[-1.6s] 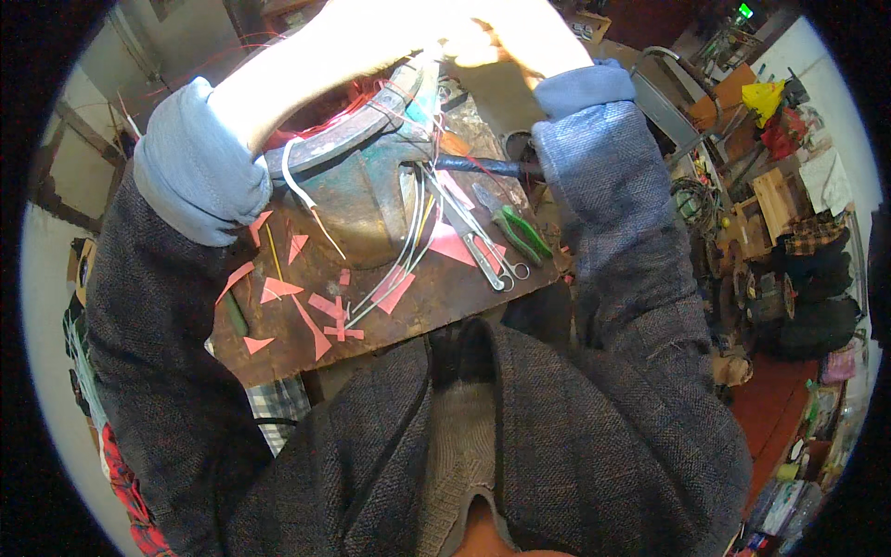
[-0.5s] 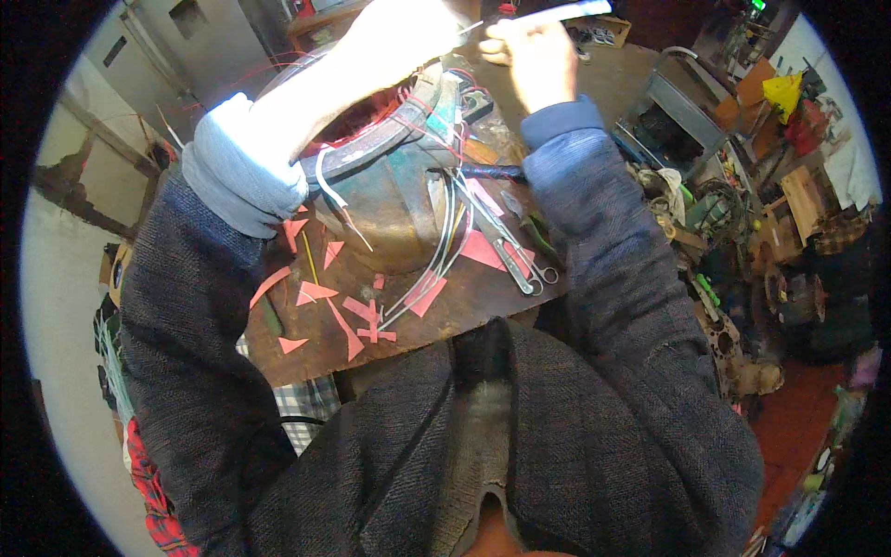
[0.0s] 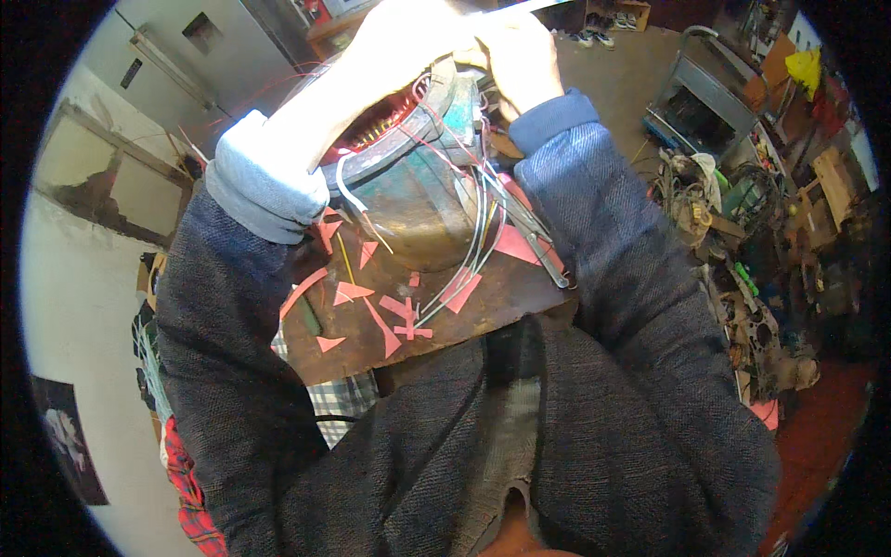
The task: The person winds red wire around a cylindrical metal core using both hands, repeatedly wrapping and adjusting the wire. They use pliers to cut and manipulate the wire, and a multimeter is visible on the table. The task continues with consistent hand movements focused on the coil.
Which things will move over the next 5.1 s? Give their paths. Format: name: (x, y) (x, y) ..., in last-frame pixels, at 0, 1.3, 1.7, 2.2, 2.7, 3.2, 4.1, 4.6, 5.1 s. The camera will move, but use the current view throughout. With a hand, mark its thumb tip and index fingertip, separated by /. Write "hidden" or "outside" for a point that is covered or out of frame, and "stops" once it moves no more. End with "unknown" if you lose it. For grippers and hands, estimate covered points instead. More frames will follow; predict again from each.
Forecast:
flat metal scraper blade: (523, 8) (551, 9) hidden hidden hidden hidden hidden hidden (587, 15)
left hand: (462, 41)/(447, 51) (467, 40)/(466, 46) (451, 44)/(442, 39) (462, 40)/(457, 42) (475, 49)/(453, 47) (487, 43)/(467, 48) (478, 50)/(461, 50) (474, 48)/(459, 49) (469, 36)/(457, 45)
right hand: (489, 19)/(479, 19) (484, 25)/(477, 27) (495, 22)/(490, 34) (490, 22)/(480, 27) (477, 29)/(474, 42) (484, 36)/(486, 40) (494, 29)/(497, 48) (497, 23)/(492, 38) (534, 40)/(528, 28)

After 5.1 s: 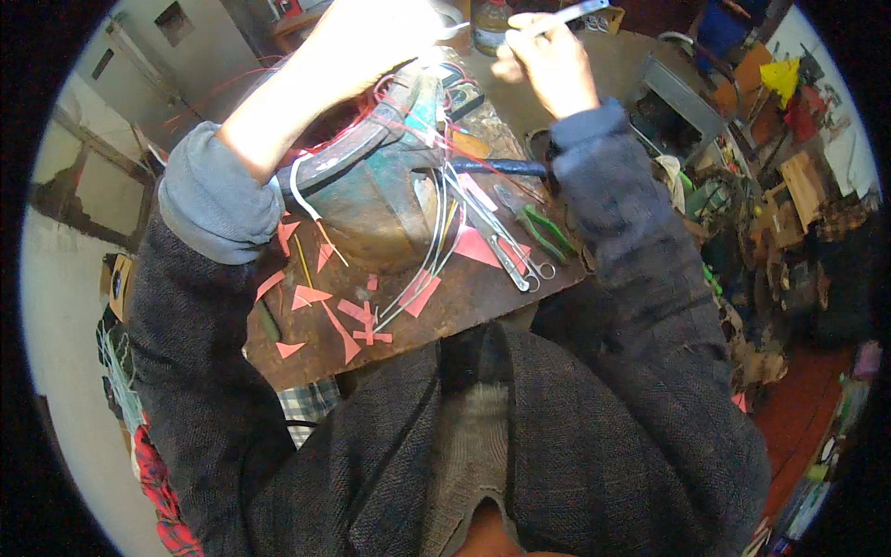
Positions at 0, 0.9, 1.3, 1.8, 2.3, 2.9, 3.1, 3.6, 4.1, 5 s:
thin winding wire lead: (457, 26) (463, 45) (466, 53) (466, 57) (465, 58) (467, 58) (468, 58) hidden hidden (468, 59)
left hand: (439, 33)/(425, 42) (432, 48)/(431, 42) (426, 53)/(422, 50) (427, 54)/(429, 48) (439, 52)/(443, 49) (439, 50)/(436, 47) (435, 56)/(432, 52) (438, 54)/(430, 55) stops
right hand: (506, 39)/(500, 27) (454, 60)/(442, 56) (500, 58)/(503, 64) (487, 76)/(490, 66) (488, 79)/(506, 64) (460, 68)/(473, 47) (486, 75)/(505, 57) (471, 63)/(484, 47) (466, 63)/(484, 54) (475, 62)/(483, 54)

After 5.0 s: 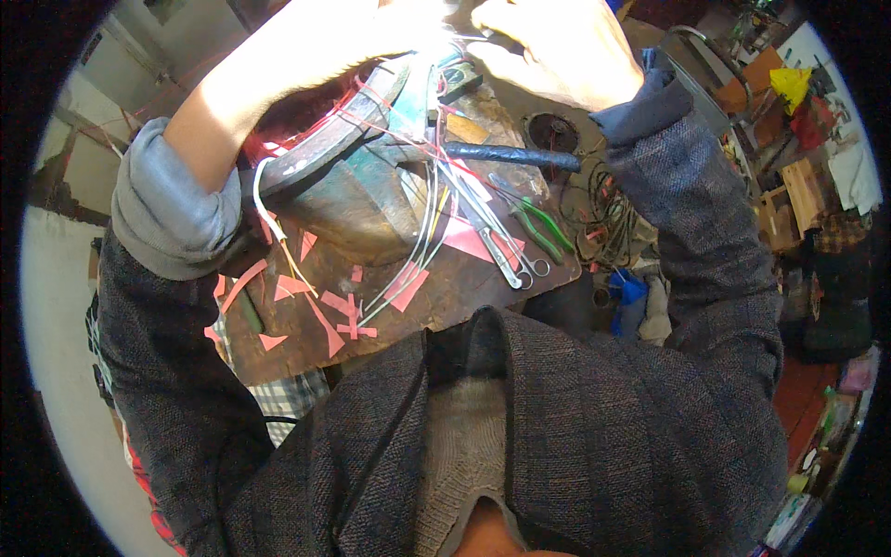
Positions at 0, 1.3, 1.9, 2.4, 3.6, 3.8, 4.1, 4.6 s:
left hand: (439, 31)/(426, 33) (423, 34)/(411, 30) (419, 36)/(411, 28) (424, 35)/(415, 27) stops
right hand: (476, 42)/(486, 33) (468, 15)/(444, 48) (447, 21)/(425, 53) (452, 30)/(431, 34) (491, 46)/(496, 38) (437, 47)/(437, 27) (474, 50)/(485, 29) (457, 50)/(465, 25)

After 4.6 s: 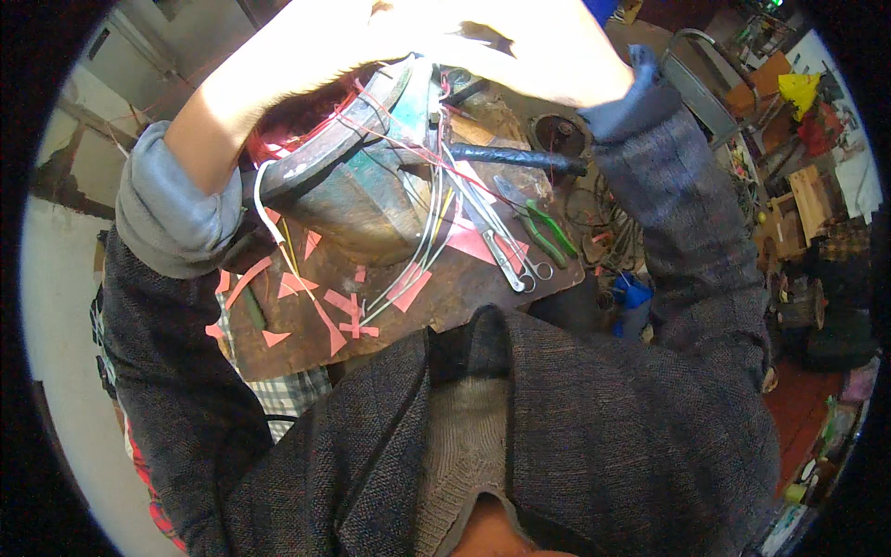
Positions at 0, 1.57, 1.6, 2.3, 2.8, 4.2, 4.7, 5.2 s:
flat metal scraper blade: hidden hidden hidden hidden hidden (458, 3) (441, 0) (586, 86)
thin winding wire lead: hidden (468, 42) (467, 42) (467, 35) (467, 30) hidden hidden (458, 1)
left hand: (430, 39)/(420, 35) (423, 37)/(398, 35) (425, 38)/(399, 35) (472, 25)/(444, 26) (432, 32)/(424, 35) (428, 33)/(415, 31) (429, 34)/(412, 34) (426, 18)/(424, 10)
right hand: (459, 54)/(468, 29) (496, 65)/(514, 42) (494, 63)/(511, 39) (465, 44)/(478, 28) (486, 64)/(474, 62) (481, 18)/(450, 24) (476, 24)/(441, 33) (594, 31)/(571, 5)

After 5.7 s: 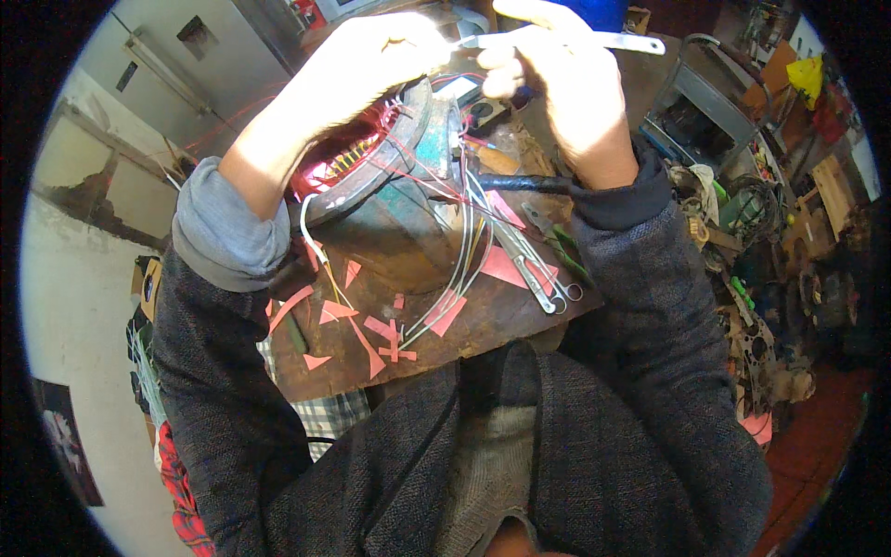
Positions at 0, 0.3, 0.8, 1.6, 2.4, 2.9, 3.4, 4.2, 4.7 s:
flat metal scraper blade: (578, 40) (540, 35) (549, 46) (566, 32) (567, 38) (546, 30) (538, 32) (549, 56) (552, 43)
left hand: (434, 61)/(433, 58) (436, 63)/(438, 57) (438, 62)/(455, 48) (433, 60)/(452, 44) (434, 60)/(457, 45) (432, 60)/(457, 61) (429, 55)/(454, 42) (435, 53)/(460, 36) (437, 49)/(457, 34)
right hand: (537, 35)/(507, 24) (498, 44)/(479, 38) (495, 48)/(477, 36) (508, 37)/(493, 22) (506, 49)/(486, 47) (478, 51)/(457, 47) (492, 42)/(474, 37) (486, 51)/(474, 30) (491, 45)/(476, 32)

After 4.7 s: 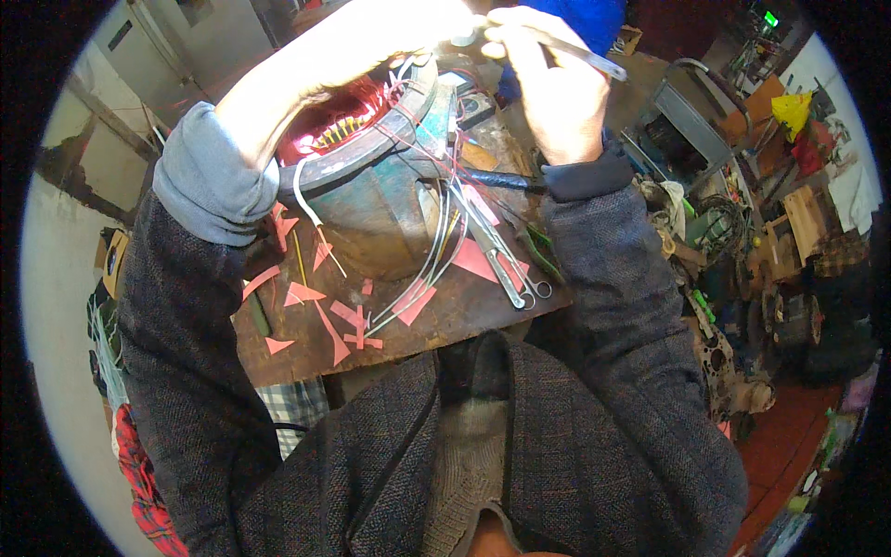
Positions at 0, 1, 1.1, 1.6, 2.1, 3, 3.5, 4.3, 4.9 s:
flat metal scraper blade: (562, 46) (547, 69) (555, 67) (497, 45) (483, 72) (564, 41) (613, 29) hidden hidden
thin winding wire lead: hidden (475, 38) (476, 40) (476, 61) stops
left hand: (451, 34)/(471, 24) (441, 51)/(441, 45) (441, 51)/(438, 49) (445, 53)/(444, 51) (446, 55)/(467, 36) (452, 61)/(452, 58) (450, 60)/(457, 59) (447, 55)/(446, 58) (447, 62)/(444, 63)
right hand: (504, 39)/(492, 25) (522, 106)/(533, 19) (528, 113)/(528, 22) (518, 60)/(500, 41) (470, 82)/(461, 64) (507, 88)/(513, 79) (511, 83)/(514, 69) (474, 72)/(478, 55) (500, 75)/(506, 60)

